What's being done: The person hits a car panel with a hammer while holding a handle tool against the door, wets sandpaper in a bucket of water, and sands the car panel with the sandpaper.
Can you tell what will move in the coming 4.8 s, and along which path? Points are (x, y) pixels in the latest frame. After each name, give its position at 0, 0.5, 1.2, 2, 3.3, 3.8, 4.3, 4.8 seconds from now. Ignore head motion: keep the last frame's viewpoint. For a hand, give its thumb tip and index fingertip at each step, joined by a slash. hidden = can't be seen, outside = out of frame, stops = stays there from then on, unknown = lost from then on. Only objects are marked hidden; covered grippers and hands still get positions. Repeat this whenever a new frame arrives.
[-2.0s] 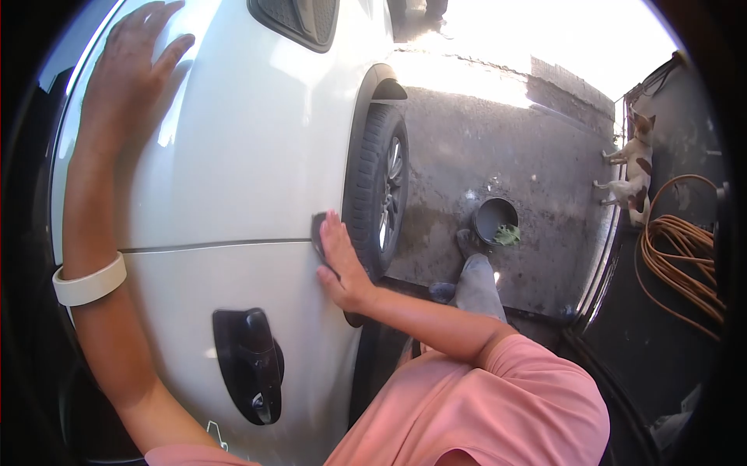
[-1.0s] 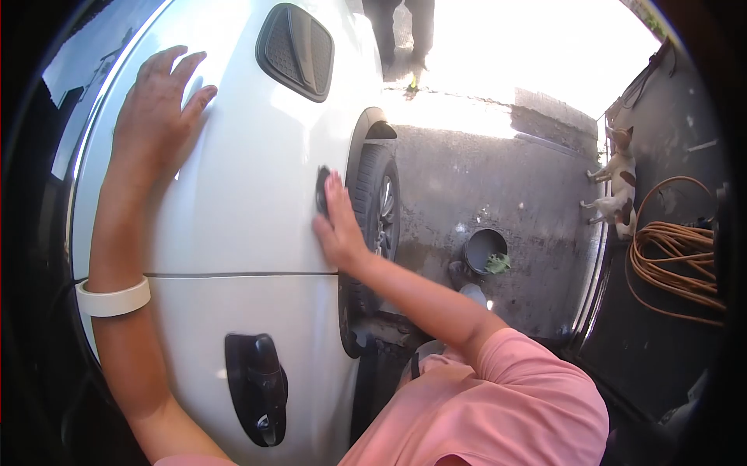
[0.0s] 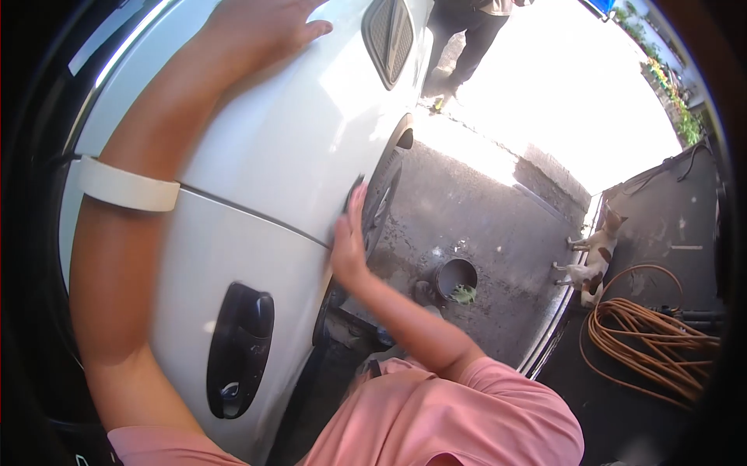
black sandpaper piece: (354, 195) (337, 244) (352, 206) (386, 129) (393, 118) hidden hidden hidden
right hand: (340, 212)/(359, 182) (326, 265)/(340, 236) (339, 234)/(353, 209) (374, 146)/(386, 133) (392, 120)/(399, 111) (402, 88)/(411, 83) (405, 77)/(413, 72) (408, 74)/(414, 67)

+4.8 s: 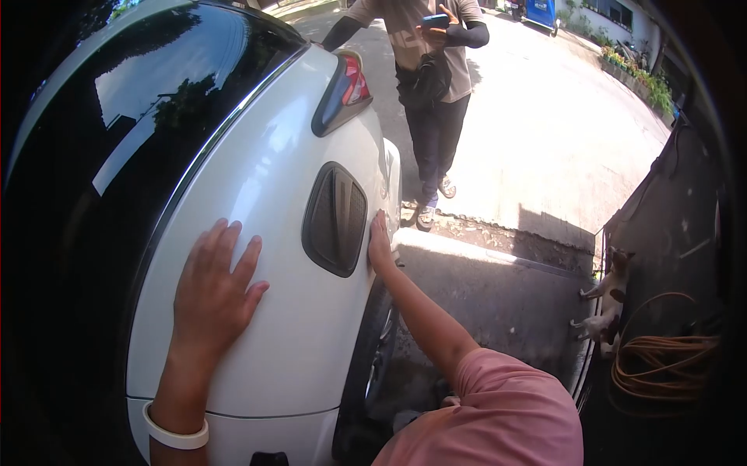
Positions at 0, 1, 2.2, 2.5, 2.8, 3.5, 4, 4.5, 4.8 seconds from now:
black sandpaper piece: hidden hidden (365, 242) (364, 250) (363, 259) (360, 281) (357, 286) (361, 276) (361, 277)
right hand: (372, 230)/(379, 216) (373, 226)/(379, 210) (364, 248)/(369, 227) (376, 218)/(375, 207) (373, 209)/(374, 196) (358, 294)/(361, 266) (349, 300)/(360, 272) (352, 286)/(366, 264) (371, 236)/(379, 228)

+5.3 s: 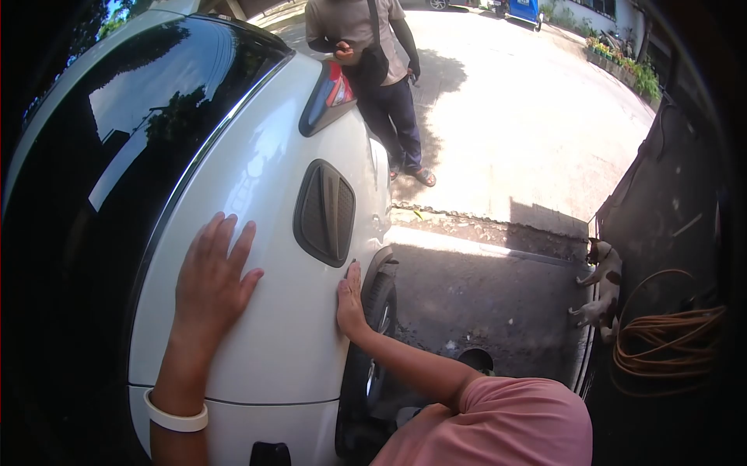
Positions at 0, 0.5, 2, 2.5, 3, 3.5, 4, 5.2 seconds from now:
black sandpaper piece: (351, 270) (351, 268) (467, 387) (484, 420) (434, 428) (475, 368) (462, 339) hidden
black water bucket: (474, 361) (474, 361) (474, 361) (474, 361) (474, 361) (474, 361) (474, 361) (458, 360)
left hand: (254, 270)/(250, 226) (253, 271)/(248, 227) (249, 272)/(247, 235) (450, 415)/(437, 399) (411, 465)/(409, 465) (472, 440)/(473, 442) outside outside
right hand: (343, 277)/(354, 259) (347, 272)/(354, 255) (478, 375)/(464, 369) (495, 416)/(486, 401) (439, 430)/(426, 423) (481, 368)/(470, 360) (469, 339)/(464, 336) (460, 360)/(454, 361)

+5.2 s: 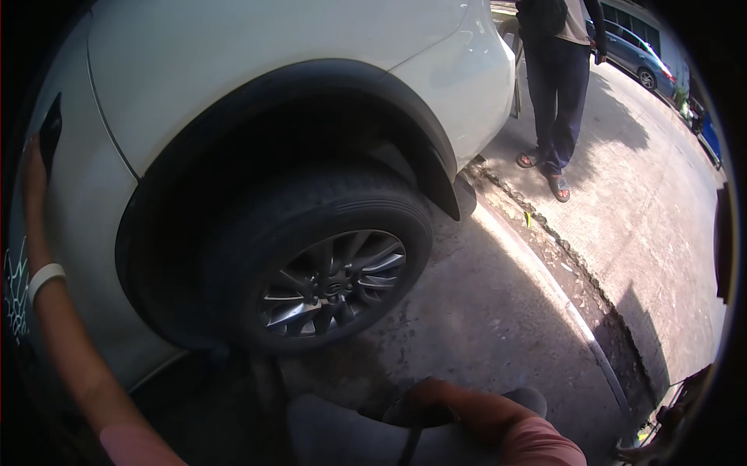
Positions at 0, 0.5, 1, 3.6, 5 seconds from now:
black sandpaper piece: hidden hidden (455, 305) (491, 323) (384, 39)
black water bucket: (414, 408) (441, 337) (452, 318) stops
right hand: (415, 410)/(410, 404) (467, 325)/(472, 322) (454, 310)/(456, 299) (490, 329)/(496, 313) (360, 75)/(370, 32)

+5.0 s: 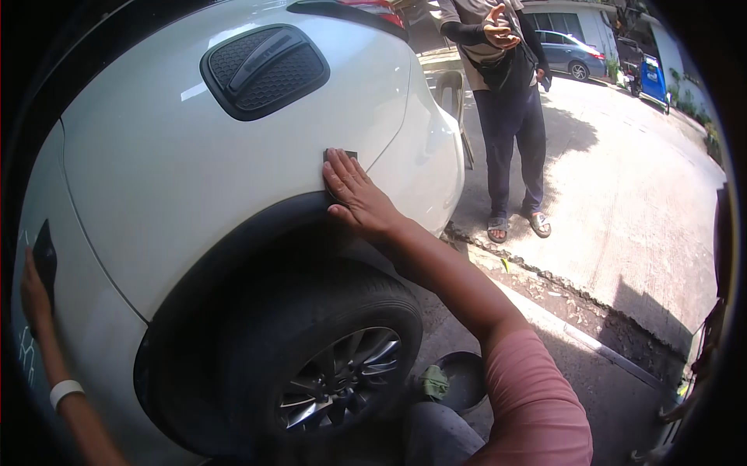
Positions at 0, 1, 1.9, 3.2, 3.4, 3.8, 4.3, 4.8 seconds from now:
black sandpaper piece: (341, 163) (341, 124) (348, 136) (174, 269) (294, 189) (175, 264) (149, 294) (144, 312)
left hand: (28, 271)/(26, 245) (34, 272)/(29, 244) (34, 262)/(30, 241) (35, 252)/(30, 241) (35, 249)/(32, 243) (34, 251)/(32, 245) (34, 253)/(37, 254) (35, 255)/(39, 260)
right hand: (327, 203)/(327, 157) (324, 152)/(328, 113) (328, 163)/(335, 125) (202, 316)/(167, 282) (294, 232)/(278, 188) (205, 309)/(169, 279) (173, 343)/(143, 308) (161, 353)/(135, 317)

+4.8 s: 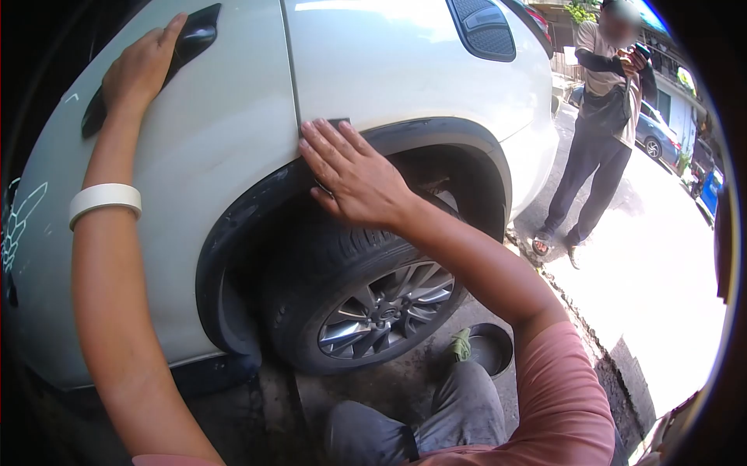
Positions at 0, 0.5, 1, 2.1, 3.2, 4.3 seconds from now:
black sandpaper piece: (326, 135) (323, 113) (328, 128) (482, 112) (445, 84) (507, 117)
left hand: (182, 23)/(161, 44) (183, 19)/(162, 45) (182, 22)/(164, 37) (178, 23)/(156, 38) (165, 35)/(150, 30) (135, 50)/(133, 37)
right hand: (312, 188)/(305, 137) (309, 169)/(302, 118) (315, 181)/(305, 130) (461, 114)/(477, 95) (413, 110)/(429, 76) (488, 137)/(499, 110)

